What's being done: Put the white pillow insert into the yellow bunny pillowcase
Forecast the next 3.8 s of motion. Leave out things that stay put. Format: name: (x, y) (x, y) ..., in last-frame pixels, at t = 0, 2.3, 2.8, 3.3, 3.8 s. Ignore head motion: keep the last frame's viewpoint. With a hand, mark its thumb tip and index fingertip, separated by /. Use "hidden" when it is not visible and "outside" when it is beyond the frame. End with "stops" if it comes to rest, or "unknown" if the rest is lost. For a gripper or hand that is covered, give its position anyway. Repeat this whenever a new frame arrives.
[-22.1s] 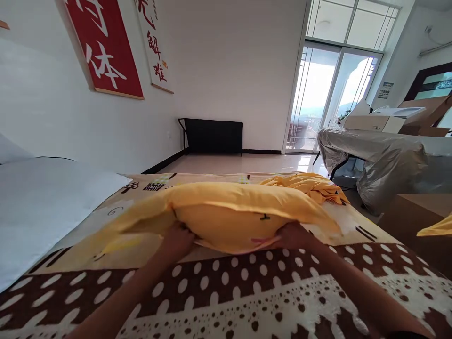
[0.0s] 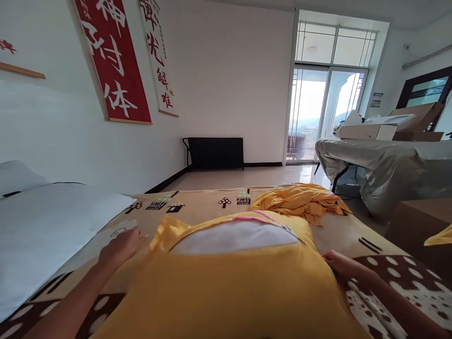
yellow bunny pillowcase: (230, 278) (223, 249) (220, 244) (227, 243) (230, 248)
white pillow insert: (233, 238) (233, 238) (201, 259) (218, 255) (243, 260)
left hand: (161, 228)/(147, 238) (283, 249)/(265, 251) (273, 269)/(265, 270) (271, 252)/(277, 240) (279, 252)/(277, 253)
right hand: (317, 252)/(323, 260) (275, 259)/(273, 265) (265, 238)/(261, 230) (285, 217)/(279, 213) (286, 215)/(283, 214)

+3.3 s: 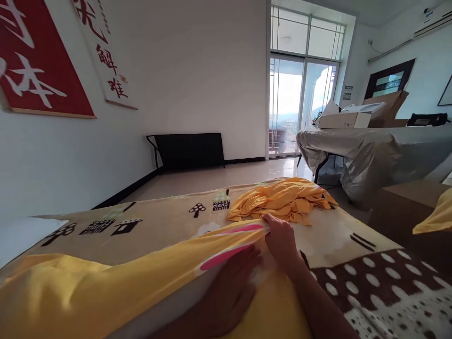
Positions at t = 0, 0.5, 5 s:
yellow bunny pillowcase: (184, 287) (187, 296) (191, 303)
white pillow insert: (173, 306) (215, 300) (179, 316)
left hand: (251, 289)/(261, 266) (264, 282)/(262, 285) (278, 238)/(279, 234)

